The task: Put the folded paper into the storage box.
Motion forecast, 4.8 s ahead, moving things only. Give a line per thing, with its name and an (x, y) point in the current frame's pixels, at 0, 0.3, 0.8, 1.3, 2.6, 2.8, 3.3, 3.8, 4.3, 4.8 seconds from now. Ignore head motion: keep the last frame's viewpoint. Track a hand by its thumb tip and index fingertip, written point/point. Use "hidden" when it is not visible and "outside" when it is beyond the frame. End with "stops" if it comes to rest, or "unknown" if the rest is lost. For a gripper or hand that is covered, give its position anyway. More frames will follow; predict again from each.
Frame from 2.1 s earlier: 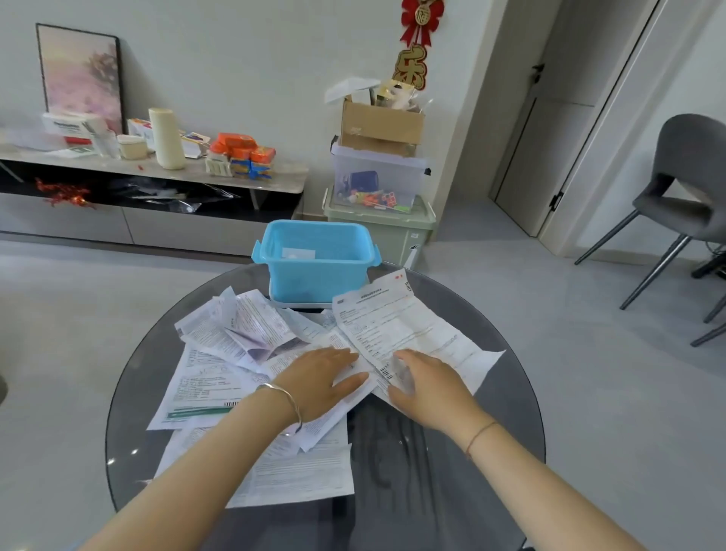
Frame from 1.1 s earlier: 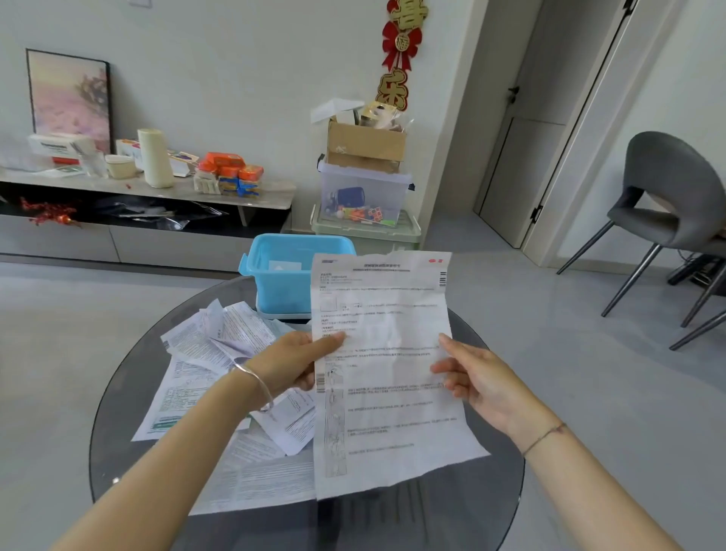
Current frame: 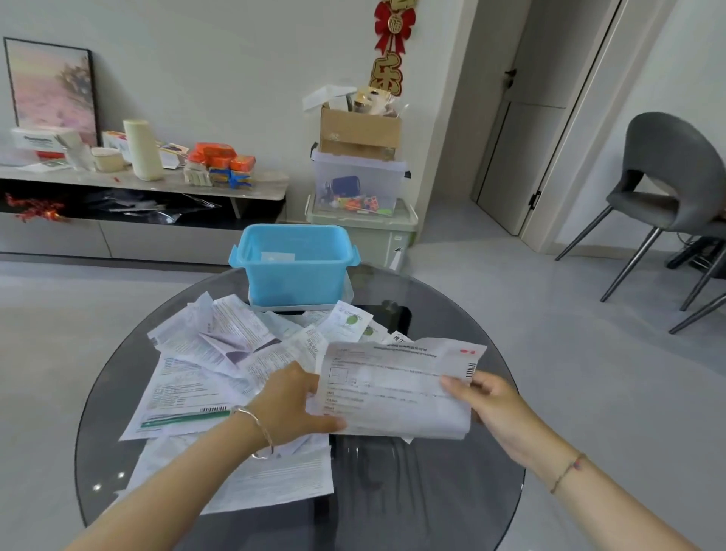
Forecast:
large white leaflet with red logo and barcodes: (397, 389) (395, 409) (392, 413) (399, 411) (380, 408) (372, 407) (393, 418) (389, 408) (381, 414) (385, 414)
left hand: (350, 420)/(341, 403) (354, 378)/(343, 411) (349, 395)/(330, 386) (367, 404)/(377, 377) (372, 424)/(371, 370) (366, 427)/(369, 372) (382, 449)/(370, 373) (362, 431)/(382, 400) (350, 520)/(352, 436) (369, 523)/(347, 446)
right hand: (441, 380)/(431, 375) (428, 410)/(422, 402) (424, 398)/(419, 389) (430, 394)/(424, 387) (380, 409)/(377, 371) (371, 414)/(375, 373) (440, 439)/(432, 381) (400, 455)/(387, 403) (387, 465)/(377, 409) (399, 524)/(381, 446)

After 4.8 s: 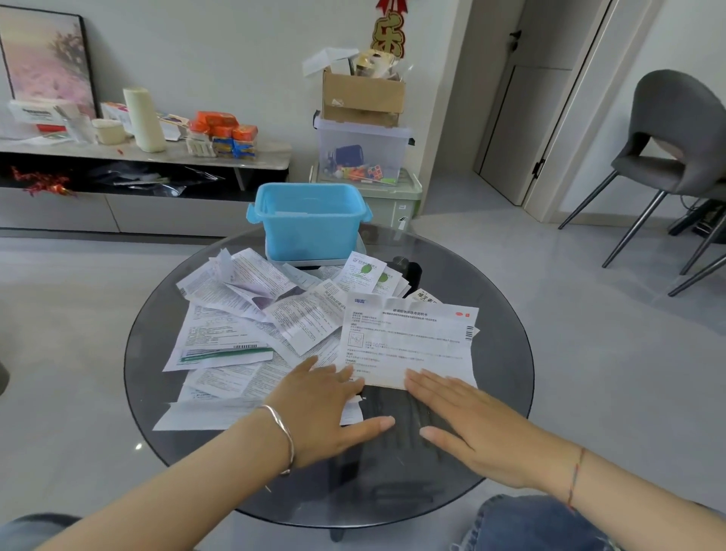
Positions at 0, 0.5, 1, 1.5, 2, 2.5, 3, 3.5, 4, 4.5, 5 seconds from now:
large white leaflet with red logo and barcodes: (406, 343) (410, 346) (395, 328) (386, 277) (392, 284) (422, 244) (404, 252) (389, 335) (402, 327) (394, 328) (394, 334)
left hand: (398, 427)/(370, 376) (405, 430)/(340, 413) (349, 294)/(344, 268) (366, 283)/(368, 277) (362, 288)/(377, 289) (339, 241)/(344, 223) (363, 279)/(375, 268) (378, 298)/(382, 294) (398, 295)/(410, 279) (382, 282)/(392, 280) (379, 270)/(388, 277)
right hand: (423, 431)/(402, 373) (459, 421)/(444, 380) (428, 336)/(417, 349) (431, 273)/(407, 269) (429, 282)/(420, 268) (445, 271)/(435, 278) (448, 272)/(430, 285) (427, 305)/(448, 320) (421, 289)/(439, 306) (428, 277)/(420, 287) (420, 284)/(412, 297)

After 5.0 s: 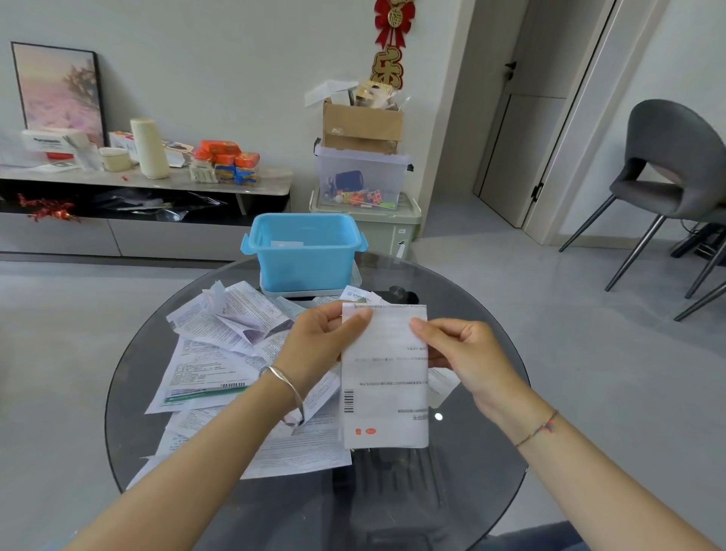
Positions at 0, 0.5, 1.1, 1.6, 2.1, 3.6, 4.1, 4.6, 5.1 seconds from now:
large white leaflet with red logo and barcodes: (385, 376) (401, 394) (412, 389) (390, 364) (422, 403) (381, 344) (406, 312) (414, 298) (396, 305)
left hand: (369, 309)/(379, 315) (377, 321)/(378, 330) (378, 324)/(371, 355) (353, 306)/(347, 334) (390, 336)/(381, 361) (362, 323)/(358, 334) (350, 319)/(372, 287) (376, 325)/(371, 334) (377, 328)/(374, 326)
right hand: (411, 322)/(404, 336) (402, 338)/(401, 358) (407, 333)/(409, 347) (418, 337)/(415, 347) (404, 335)/(403, 355) (432, 313)/(432, 277) (426, 333)/(418, 308) (430, 323)/(419, 312) (420, 324)/(404, 318)

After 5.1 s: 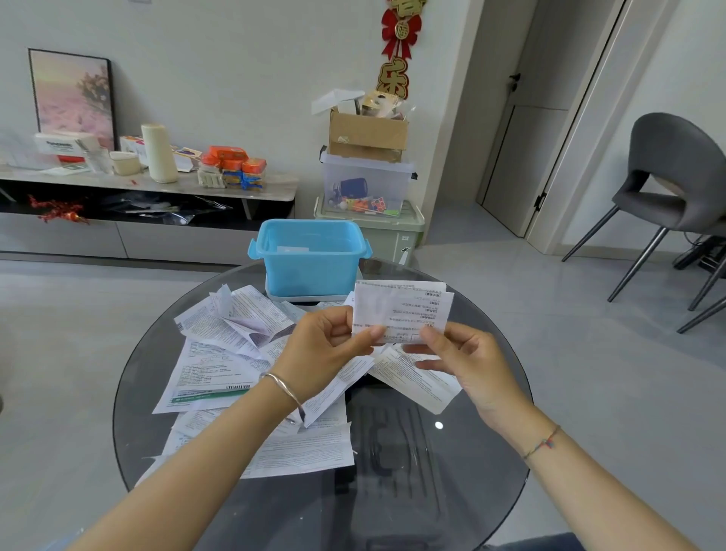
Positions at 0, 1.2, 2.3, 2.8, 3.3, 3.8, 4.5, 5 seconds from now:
large white leaflet with red logo and barcodes: (400, 311) (397, 352) (407, 311) (402, 311) (399, 319) (410, 311) (384, 331) (403, 318)
left hand: (381, 333)/(378, 331) (381, 315)/(377, 327) (394, 332)/(393, 336) (390, 334)/(394, 338) (387, 337)/(392, 333) (381, 327)/(394, 320) (365, 327)/(365, 315) (383, 335)/(384, 325)
right hand: (424, 330)/(408, 324) (409, 329)/(429, 336) (403, 320)/(402, 349) (406, 318)/(406, 344) (411, 315)/(399, 322) (422, 313)/(412, 318) (428, 324)/(416, 297) (421, 329)/(416, 318)

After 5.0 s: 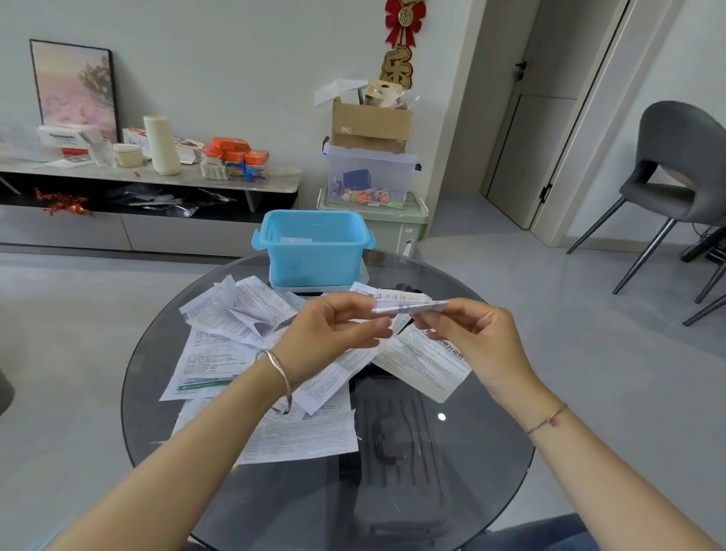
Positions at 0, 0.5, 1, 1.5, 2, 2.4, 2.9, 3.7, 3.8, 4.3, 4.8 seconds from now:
large white leaflet with red logo and barcodes: (406, 307) (401, 304) (396, 300) (391, 310) (379, 299) (385, 320) (380, 336) (388, 336) (385, 339) (372, 331) (342, 296)
left hand: (386, 324)/(387, 313) (397, 329)/(396, 315) (384, 308)/(365, 320) (386, 308)/(389, 296) (371, 297)/(368, 286) (381, 321)/(387, 325) (375, 331)/(381, 319) (389, 315)/(389, 312) (385, 319)/(386, 317) (371, 307)/(373, 308) (330, 277)/(330, 278)
right hand: (425, 317)/(420, 307) (423, 306)/(420, 322) (412, 306)/(410, 321) (410, 304)/(418, 349) (405, 315)/(413, 312) (393, 325)/(402, 322) (392, 336)/(389, 326) (409, 321)/(407, 323) (404, 324)/(402, 326) (383, 314)/(384, 314) (356, 293)/(352, 284)

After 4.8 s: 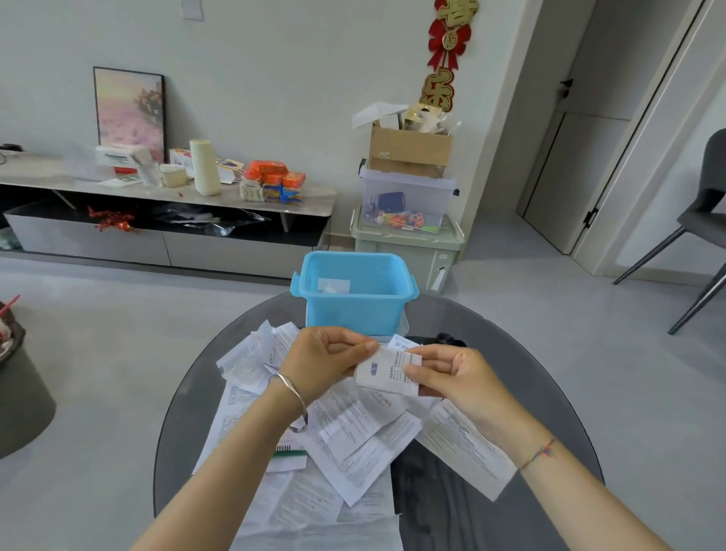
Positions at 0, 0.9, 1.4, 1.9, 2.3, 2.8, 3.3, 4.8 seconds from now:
large white leaflet with red logo and barcodes: (388, 370) (333, 285) stops
small vitamin leaflet with bold black heading: (467, 446) (467, 446) (467, 446) (466, 430) (482, 439) (523, 435) (498, 475) (504, 424)
left hand: (374, 345)/(375, 347) (313, 271)/(307, 254) (351, 281)/(333, 259) (431, 426)/(415, 382) (424, 443)/(434, 405) (495, 423)/(494, 422) (466, 501)/(467, 480) (485, 451)/(443, 395)
right hand: (402, 366)/(398, 355) (341, 284)/(344, 286) (368, 251)/(368, 247) (467, 421)/(491, 382) (500, 443)/(509, 426) (565, 433)/(555, 404) (532, 513)/(525, 499) (528, 443)/(511, 434)

